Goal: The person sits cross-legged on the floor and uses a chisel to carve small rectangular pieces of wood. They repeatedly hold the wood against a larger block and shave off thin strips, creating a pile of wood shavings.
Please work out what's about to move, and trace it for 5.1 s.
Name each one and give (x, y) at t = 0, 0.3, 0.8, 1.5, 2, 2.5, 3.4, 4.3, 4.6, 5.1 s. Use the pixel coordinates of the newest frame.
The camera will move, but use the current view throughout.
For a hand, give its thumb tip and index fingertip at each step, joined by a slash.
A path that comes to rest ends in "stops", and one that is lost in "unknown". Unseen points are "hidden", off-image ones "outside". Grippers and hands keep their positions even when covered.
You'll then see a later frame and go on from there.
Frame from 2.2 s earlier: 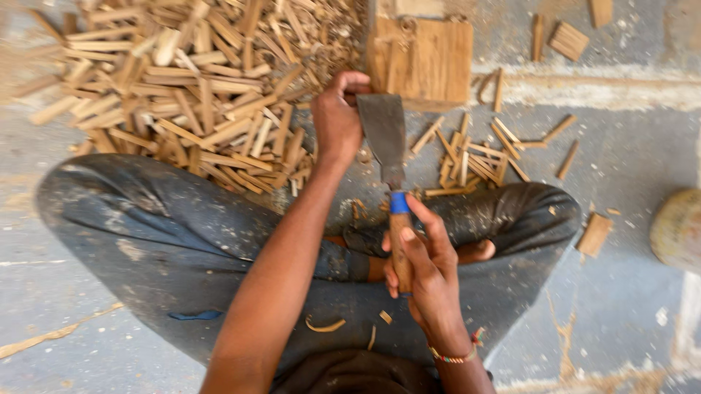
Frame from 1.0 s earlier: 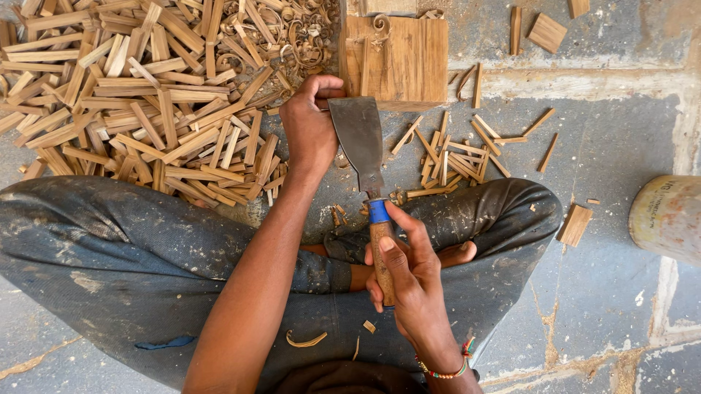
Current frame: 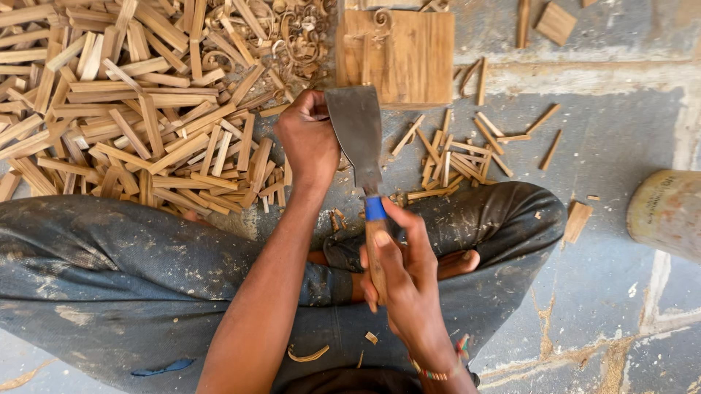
wide-blade chisel with wooden handle and blue band: (370, 186) (374, 184) (381, 214) (376, 208) (371, 197) (374, 183) (375, 158) (375, 186) (369, 163) (372, 141)
small thin wooden strip: (366, 62) (367, 63) (375, 73) (376, 75) (378, 67) (379, 62) hidden (374, 64) (369, 57) (373, 67)
left hand: (344, 102)/(338, 97) (344, 103)/(337, 98) (344, 106)/(342, 96) (345, 108)/(340, 96) (355, 106)/(345, 95) (339, 101)/(342, 83) (350, 108)/(341, 95) (349, 108)/(340, 95) (351, 114)/(339, 96) (352, 110)/(346, 96)
right hand: (381, 236)/(383, 205) (386, 232)/(386, 199) (392, 271)/(395, 231) (388, 262)/(388, 225) (379, 247)/(381, 215) (382, 235)/(386, 203) (387, 206)/(384, 178) (387, 235)/(383, 206) (382, 211)/(379, 187) (381, 187)/(380, 162)

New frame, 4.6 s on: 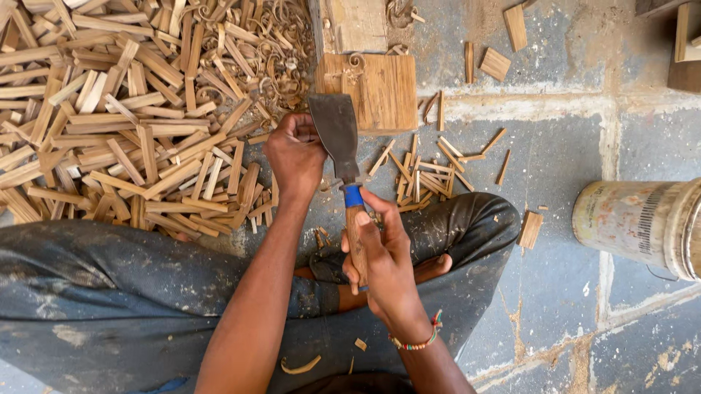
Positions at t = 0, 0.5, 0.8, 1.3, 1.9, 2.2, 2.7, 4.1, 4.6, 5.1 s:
wide-blade chisel with wooden handle and blue band: (349, 176) (350, 157) (450, 181) (494, 222) (487, 221) (486, 218) (483, 219) (425, 220) (368, 212) (377, 208)
small thin wooden strip: (343, 88) (347, 96) (350, 101) (353, 97) (351, 94) (345, 91) (343, 92) (345, 94) (354, 95) (355, 92)
left hand: (329, 137)/(318, 121) (330, 133)/(324, 121) (343, 126)/(333, 106) (350, 127)/(344, 126) (348, 127)/(347, 119) (347, 125)/(345, 120) (348, 125)/(347, 118) (342, 123)/(327, 102) (334, 126)/(330, 102) (327, 123)/(335, 98)
right hand: (364, 217)/(359, 198) (361, 197)/(359, 175) (453, 228)/(450, 198) (491, 265)/(496, 241) (484, 261)/(489, 237) (483, 258)/(488, 235) (480, 258)/(485, 235) (424, 277)/(435, 235) (386, 259)/(379, 227) (396, 256)/(386, 223)

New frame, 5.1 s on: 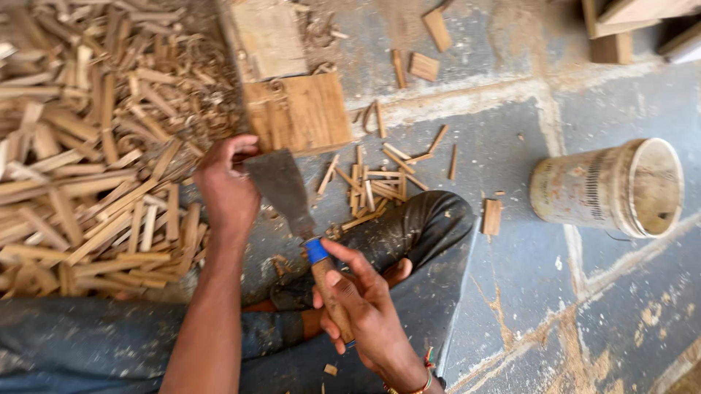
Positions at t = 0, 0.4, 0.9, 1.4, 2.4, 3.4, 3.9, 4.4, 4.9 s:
wide-blade chisel with wooden handle and blue band: (308, 232) (307, 228) (326, 231) (316, 237) (308, 236) (324, 187) (311, 233) (304, 226) (279, 182)
left hand: (252, 162)/(252, 137) (230, 168)/(245, 139) (262, 166)/(259, 142) (269, 168)/(251, 149) (264, 166)/(249, 151) (281, 158)/(243, 148) (272, 167)/(243, 151) stops
right hand: (332, 274)/(324, 244) (330, 271)/(322, 241) (349, 273)/(341, 242) (341, 277)/(332, 247) (332, 271)/(322, 246) (344, 226)/(340, 198) (335, 273)/(326, 245) (325, 257)/(316, 237) (298, 211)/(294, 195)

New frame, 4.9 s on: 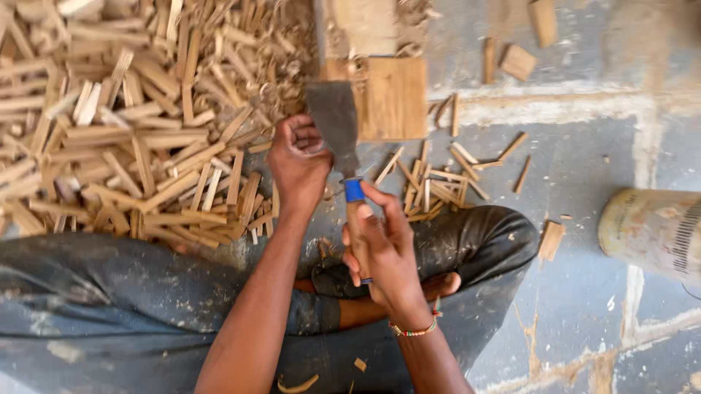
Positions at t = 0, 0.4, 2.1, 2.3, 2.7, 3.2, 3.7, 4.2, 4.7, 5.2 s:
wide-blade chisel with wooden handle and blue band: (349, 172) (361, 205) (466, 233) (465, 226) (446, 234) (420, 245) (384, 244) stops
small thin wooden strip: (353, 100) (355, 92) hidden hidden hidden hidden (374, 120) stops
left hand: (337, 147)/(315, 124) (338, 132)/(316, 108) (282, 141)/(279, 130) unknown
right hand: (364, 211)/(360, 188) (379, 249)/(371, 218) (457, 273)/(442, 244) (456, 269)/(440, 241) unknown

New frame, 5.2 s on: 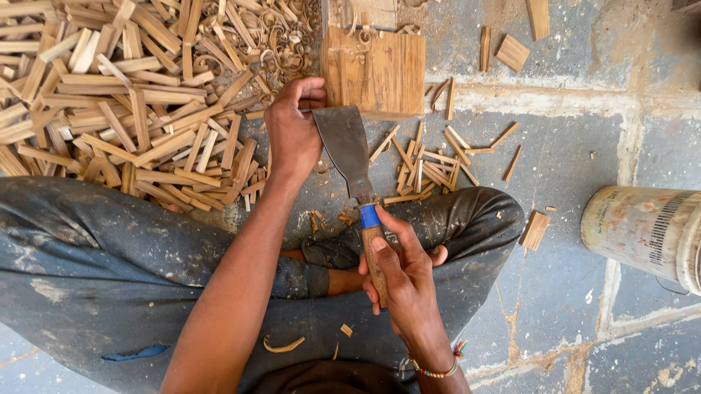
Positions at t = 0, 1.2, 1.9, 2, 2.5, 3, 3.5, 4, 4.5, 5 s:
wide-blade chisel with wooden handle and blue band: (366, 198) (364, 199) (355, 177) (349, 160) (410, 157) (472, 241) (483, 258) (493, 263) (490, 257) (493, 252)
small thin wooden strip: (367, 81) (344, 79) (348, 76) (350, 65) (349, 79) (346, 94) (320, 104) (379, 182) (390, 175) (390, 175)
left hand: (339, 110)/(321, 81) (342, 108)/(311, 78) (339, 109)/(312, 80) (339, 104)/(314, 73) (346, 111)/(313, 77) (345, 104)/(346, 89) (290, 94)/(300, 68) (368, 159)/(373, 154) (358, 162)/(361, 145) (273, 119)/(277, 114)
right hand: (378, 241)/(375, 211) (380, 245)/(377, 214) (366, 220)/(365, 197) (356, 200)/(356, 179) (407, 203)/(410, 177) (472, 285)/(478, 259) (481, 299)/(480, 283) (476, 283)/(479, 288) (474, 276)/(477, 280) (473, 269)/(477, 277)

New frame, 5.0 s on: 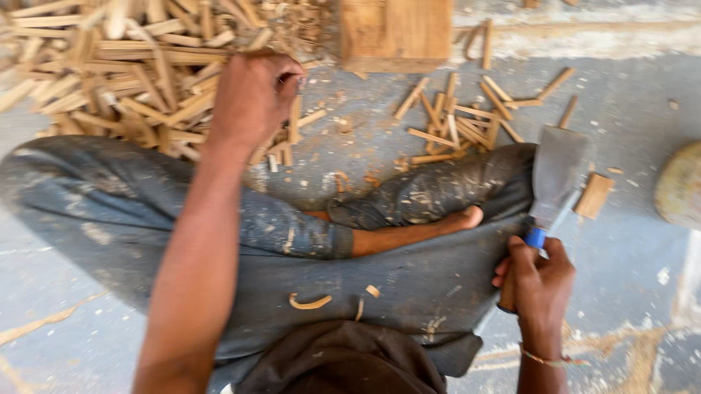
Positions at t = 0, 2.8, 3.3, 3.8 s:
wide-blade chisel with wooden handle and blue band: (540, 220) (434, 312) (434, 310) (420, 294)
right hand: (514, 239)/(519, 248) (410, 303)/(416, 272) (418, 289)/(429, 260) (426, 293)/(442, 265)

